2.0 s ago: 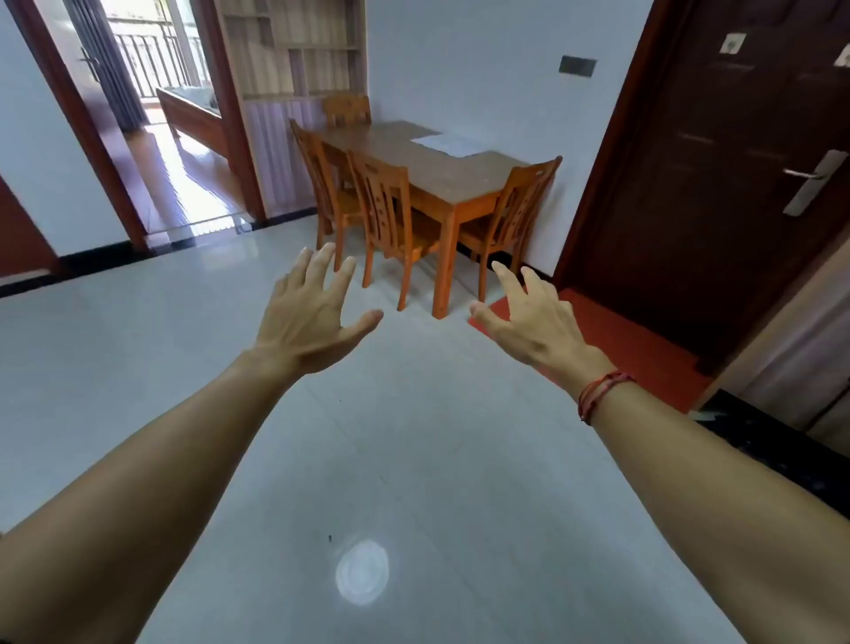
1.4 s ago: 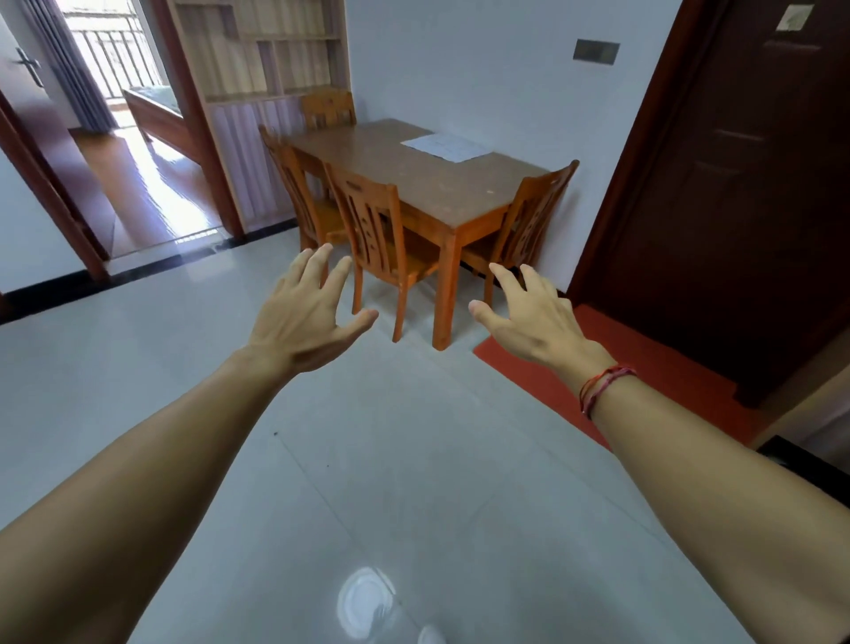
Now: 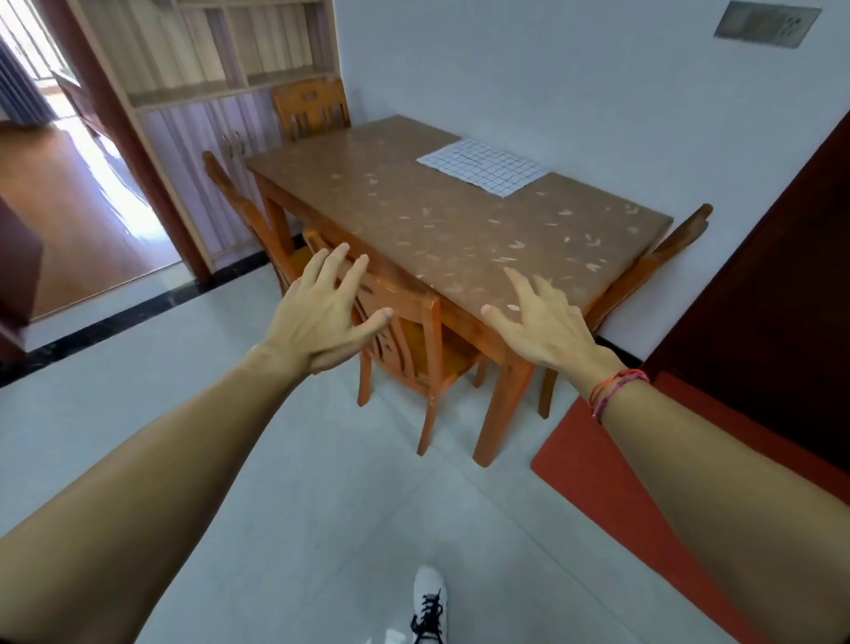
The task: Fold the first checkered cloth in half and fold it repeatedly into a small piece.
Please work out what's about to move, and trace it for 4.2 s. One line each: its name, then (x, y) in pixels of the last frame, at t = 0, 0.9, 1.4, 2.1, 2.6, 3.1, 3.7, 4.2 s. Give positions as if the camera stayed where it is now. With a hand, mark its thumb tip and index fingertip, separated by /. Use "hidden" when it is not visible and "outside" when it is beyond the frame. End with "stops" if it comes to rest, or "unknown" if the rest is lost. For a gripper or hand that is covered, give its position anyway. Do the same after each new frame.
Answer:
white checkered cloth: (483, 166) (483, 166) (483, 166) (483, 166) (483, 166) (483, 169) (483, 181) (476, 195)
left hand: (389, 304)/(360, 253) (430, 168)/(419, 151) (447, 159)/(439, 149) (474, 172)/(467, 162) (494, 190)/(489, 180) (504, 193)/(500, 197) (479, 191)/(484, 192) (451, 200)/(458, 198)
right hand: (485, 305)/(508, 267) (485, 183)/(503, 170) (484, 163)/(502, 152) (502, 176)/(514, 171) (505, 188)/(514, 180) (510, 195)/(516, 186) (519, 200)/(520, 190) (522, 206)/(519, 206)

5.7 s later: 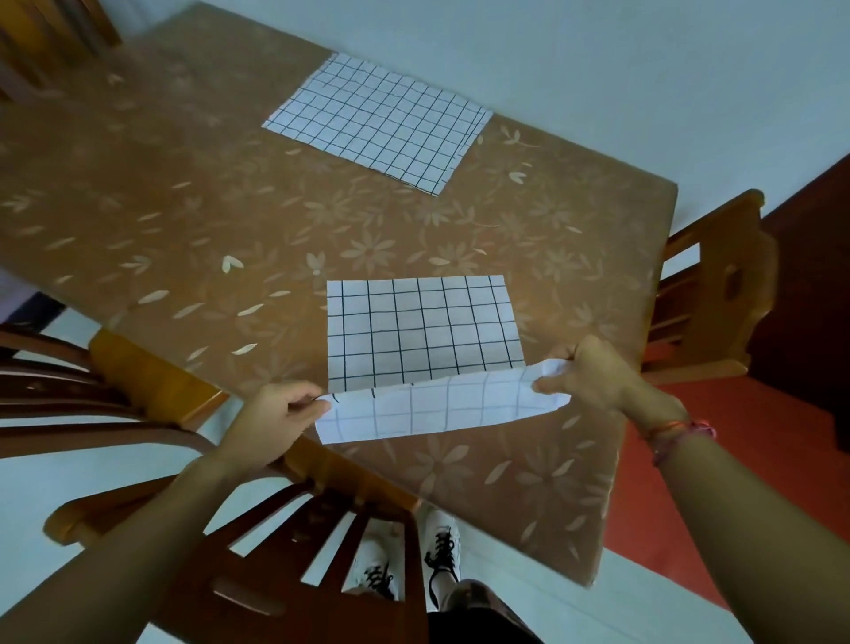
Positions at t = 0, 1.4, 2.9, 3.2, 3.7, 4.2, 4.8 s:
white checkered cloth: (428, 365) (429, 341) (420, 347) stops
left hand: (327, 404)/(331, 413) (339, 331)/(317, 318) (328, 395)/(320, 383) (410, 437)/(409, 402) (404, 443)/(393, 406) (354, 452)/(329, 412) (407, 431)/(405, 398)
right hand: (535, 388)/(559, 387) (499, 328)/(508, 327) (520, 364)/(529, 368) (444, 415)/(443, 383) (410, 436)/(426, 407) (478, 430)/(500, 394) (525, 356)/(519, 363)

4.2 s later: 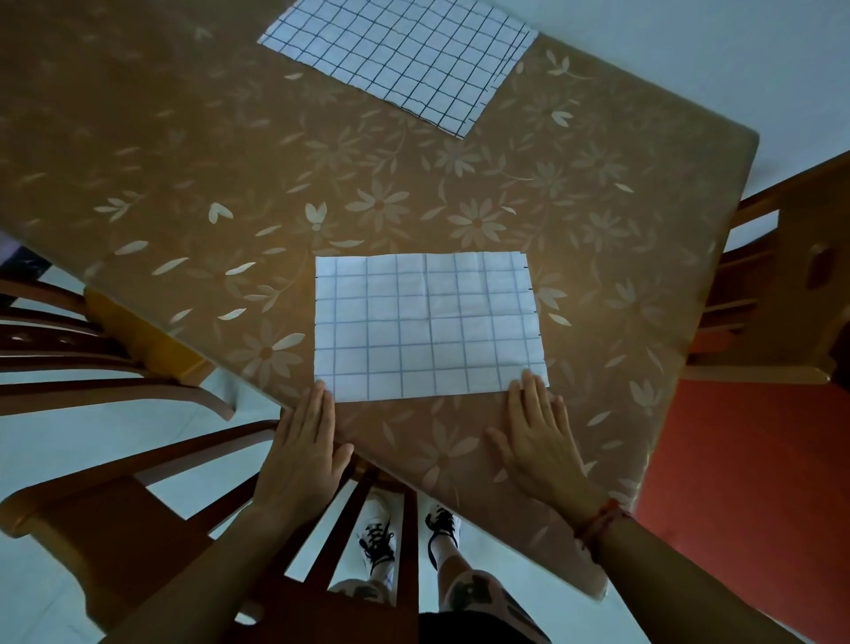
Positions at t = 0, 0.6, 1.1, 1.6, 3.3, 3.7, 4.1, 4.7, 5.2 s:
white checkered cloth: (428, 324) (429, 324) (430, 323) (430, 323) (456, 382) (456, 367) (462, 329) (455, 325) (455, 322)
left hand: (349, 439)/(324, 392) (410, 418)/(410, 380) (409, 418)/(412, 380) (408, 420)/(411, 382) (390, 422)/(395, 394) (384, 430)/(383, 390) (378, 353)/(376, 357) (384, 359)/(379, 343) (381, 356)/(376, 338)
right hand: (491, 424)/(519, 382) (553, 342)/(545, 349) (545, 330)/(540, 354) (520, 323)/(530, 333) (535, 425)/(526, 418) (530, 416)/(529, 409) (522, 352)/(524, 341) (519, 338)/(525, 320) (519, 327)/(525, 313)

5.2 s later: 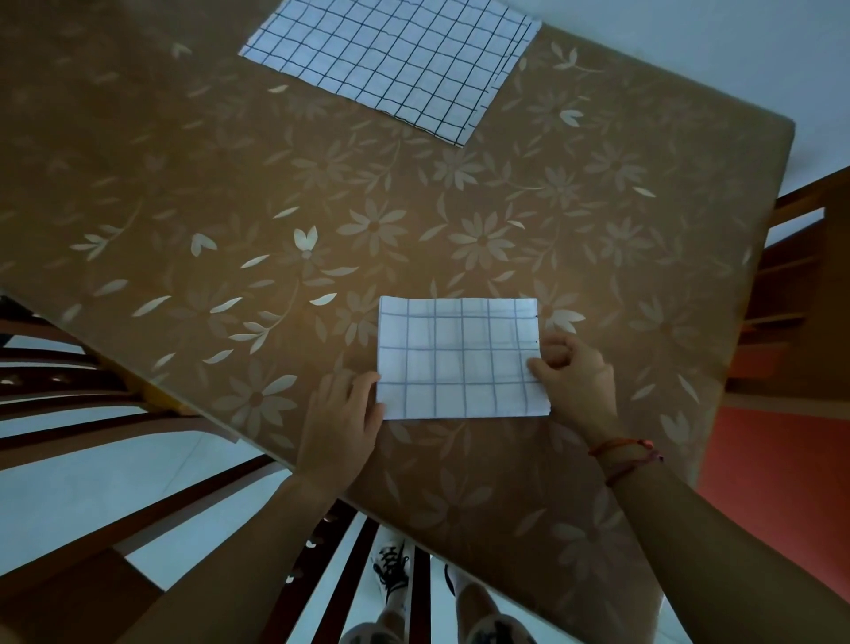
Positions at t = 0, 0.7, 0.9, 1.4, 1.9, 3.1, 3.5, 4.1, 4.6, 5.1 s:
white checkered cloth: (461, 357) (459, 355) (459, 356) (460, 356) (460, 358) (461, 355) (481, 357) (474, 371) (469, 385) (459, 401)
left hand: (381, 400)/(374, 378) (382, 409)/(381, 374) (382, 407)/(380, 372) (384, 410)/(383, 376) (402, 407)/(407, 399) (399, 410)/(409, 391) (413, 417)/(419, 384) (470, 445)/(462, 393) (406, 433)/(417, 398) (390, 454)/(395, 419)
right hand: (533, 359)/(540, 342) (390, 465)/(408, 405) (424, 470)/(447, 410) (494, 463)/(523, 414) (553, 384)/(544, 380) (521, 338)/(529, 343) (541, 350)/(542, 348) (511, 413)/(516, 401) (499, 481)/(521, 394) (515, 459)/(512, 437)

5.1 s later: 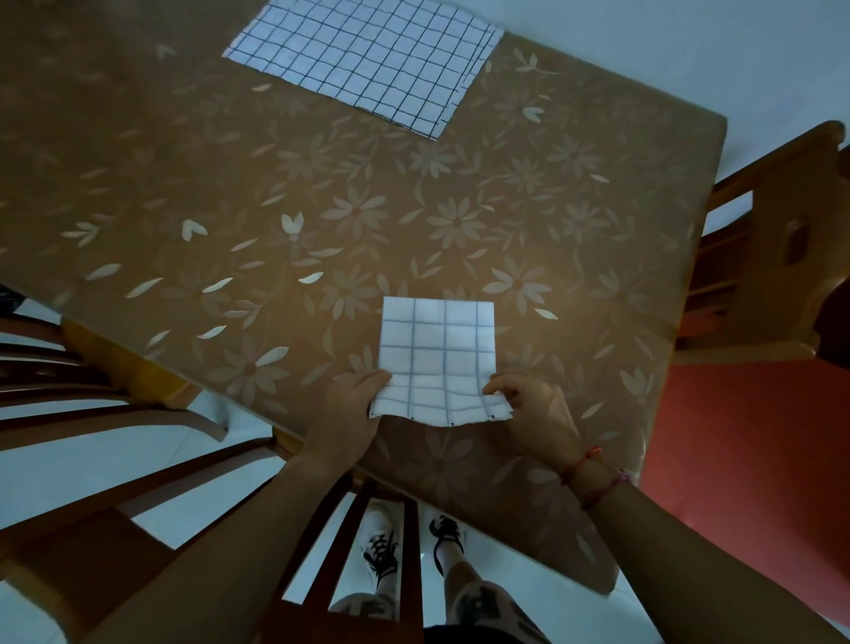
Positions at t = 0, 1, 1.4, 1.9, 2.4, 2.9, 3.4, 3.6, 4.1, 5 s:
white checkered cloth: (440, 363) (436, 335) (437, 333) (435, 332) (436, 334) (437, 334) (439, 334) (438, 334) (439, 333) (453, 359)
left hand: (379, 412)/(382, 383) (382, 353)/(380, 334) (386, 348)/(382, 321) (390, 347)/(386, 314) (388, 345)/(383, 309) (388, 343)/(384, 308) (389, 341)/(384, 308) (388, 341)/(383, 310) (388, 342)/(383, 311) (425, 395)/(424, 360)
right hand: (492, 412)/(488, 392) (490, 357)/(492, 333) (491, 347)/(497, 331) (430, 336)/(436, 310) (404, 346)/(421, 304) (456, 352)/(481, 313) (465, 310)/(468, 296) (464, 309)/(475, 303) (457, 306)/(478, 308) (479, 367)/(483, 364)

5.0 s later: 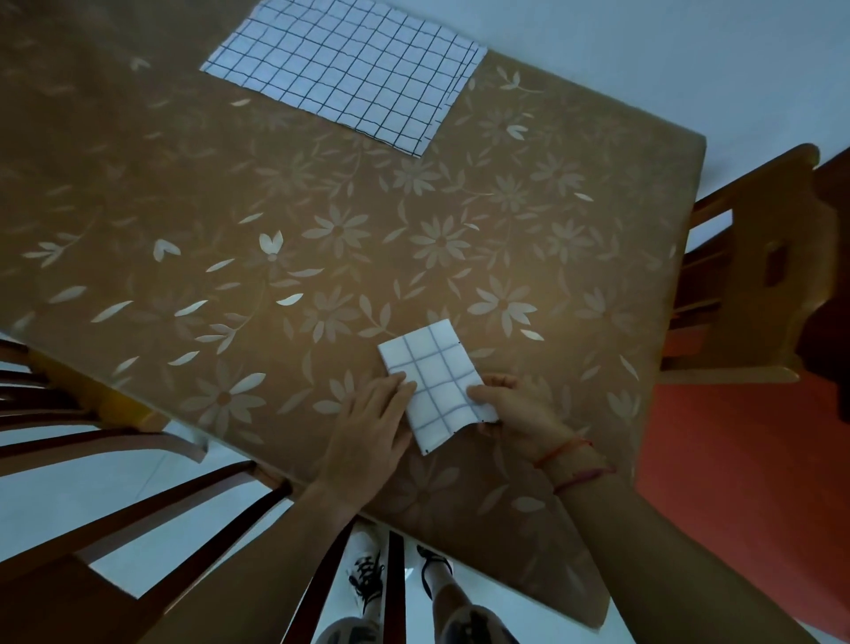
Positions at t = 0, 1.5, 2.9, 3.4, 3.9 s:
white checkered cloth: (437, 384) (422, 391) stops
left hand: (409, 423)/(407, 385) (391, 416)/(385, 420) (385, 405)/(384, 370) stops
right hand: (464, 392)/(468, 387) (454, 400)/(471, 417) (411, 385)/(411, 357) (412, 401)/(421, 356) (436, 397)/(447, 356)

